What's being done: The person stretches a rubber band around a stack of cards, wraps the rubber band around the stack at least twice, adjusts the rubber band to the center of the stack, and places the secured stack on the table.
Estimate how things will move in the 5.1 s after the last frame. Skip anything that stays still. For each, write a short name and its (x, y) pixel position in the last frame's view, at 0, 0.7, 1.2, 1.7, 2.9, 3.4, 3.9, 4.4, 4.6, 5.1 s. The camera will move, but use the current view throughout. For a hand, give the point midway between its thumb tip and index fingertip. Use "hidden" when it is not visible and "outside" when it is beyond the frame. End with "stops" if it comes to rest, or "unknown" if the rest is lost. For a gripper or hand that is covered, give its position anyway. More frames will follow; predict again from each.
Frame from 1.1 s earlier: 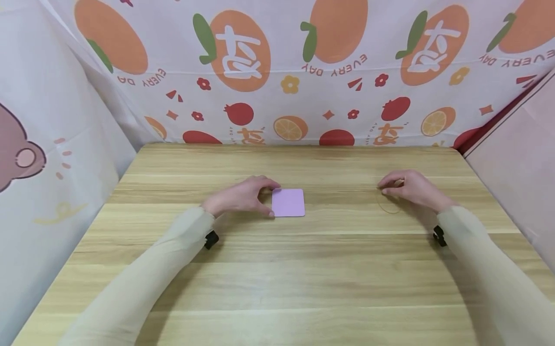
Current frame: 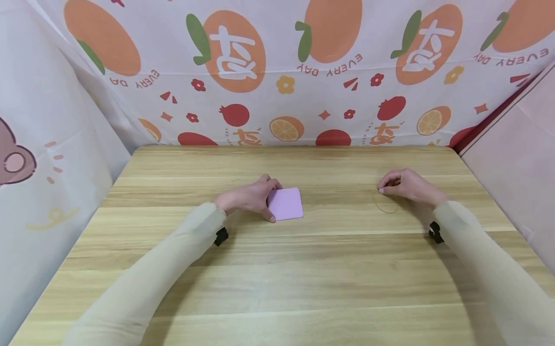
stack of pink square cards: (285, 204) (287, 204) (280, 202) (277, 200) (281, 191) (285, 190) (291, 190) (295, 194) (297, 195) (300, 197)
thin tan rubber band: (388, 201) (387, 200) (384, 202) (380, 198) (331, 187) (320, 184) (312, 186) (311, 188) stops
left hand: (264, 206) (268, 204) (260, 194) (254, 190) (258, 182) (262, 179) (269, 181) (274, 184) stops
right hand: (366, 190) (366, 191) (366, 189) (360, 189) (315, 179) (303, 179) (295, 183) (293, 186) stops

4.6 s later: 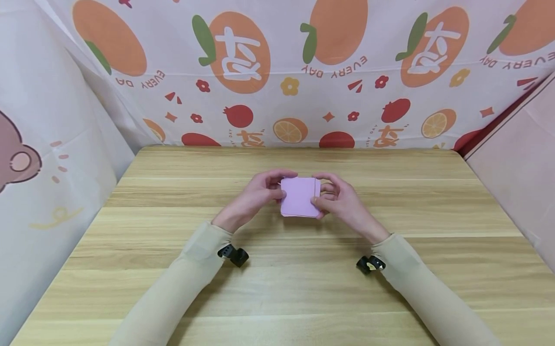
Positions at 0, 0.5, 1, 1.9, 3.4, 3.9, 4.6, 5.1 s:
stack of pink square cards: (300, 197) (303, 198) (304, 195) (303, 194) (283, 173) (285, 176) stops
thin tan rubber band: (315, 190) (317, 192) (318, 190) (317, 189) (298, 189) stops
left hand: (277, 185) (277, 185) (280, 194) (278, 194) (259, 176) (263, 178) stops

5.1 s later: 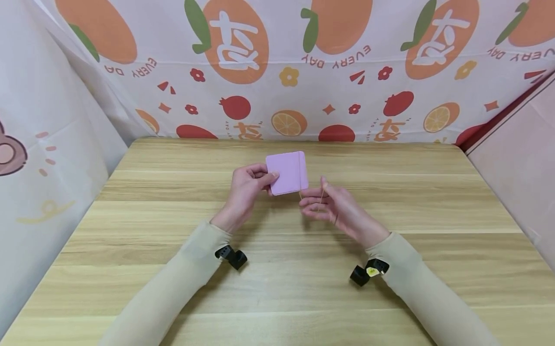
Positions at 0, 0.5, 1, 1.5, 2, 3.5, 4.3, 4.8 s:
stack of pink square cards: (286, 173) (299, 187) (300, 192) (286, 174) (281, 175) (301, 191) (308, 201) (307, 197)
thin tan rubber band: (301, 185) (324, 198) (317, 201) (302, 178) (293, 174) (314, 191) (318, 202) (317, 197)
left hand: (263, 174) (270, 188) (272, 193) (262, 173) (257, 175) (277, 191) (283, 200) (281, 197)
right hand: (296, 186) (298, 184) (295, 185) (299, 185) (305, 177) (307, 174) (303, 180) (303, 178)

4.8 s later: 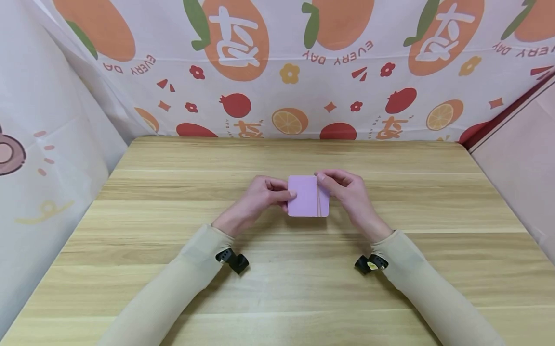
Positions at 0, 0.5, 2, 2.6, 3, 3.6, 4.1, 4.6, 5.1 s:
stack of pink square cards: (308, 196) (293, 179) (298, 179) (300, 185) (307, 198) (311, 204) (305, 195) (295, 181) (300, 183)
thin tan rubber band: (318, 196) (304, 179) (305, 179) (307, 185) (315, 199) (317, 205) (310, 195) (300, 181) (302, 182)
left hand: (282, 196) (267, 180) (273, 180) (274, 186) (281, 198) (287, 204) (280, 193) (269, 182) (273, 183)
right hand: (304, 176) (296, 192) (289, 202) (298, 183) (305, 179) (301, 184) (305, 178) (291, 198) (287, 204)

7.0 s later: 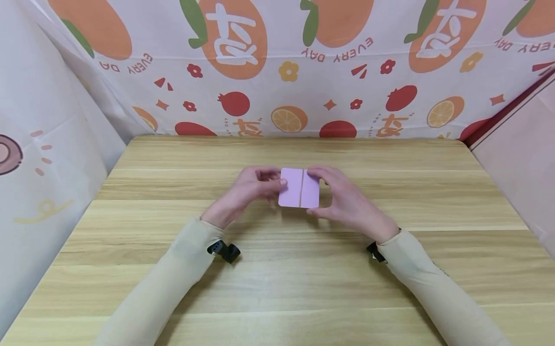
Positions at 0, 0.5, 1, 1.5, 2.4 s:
stack of pink square cards: (299, 187) (301, 187) (300, 189) (300, 192) (302, 202)
thin tan rubber band: (302, 188) (304, 187) (302, 189) (301, 192) (302, 202)
left hand: (273, 180) (278, 197) (276, 197) (275, 198) (277, 207)

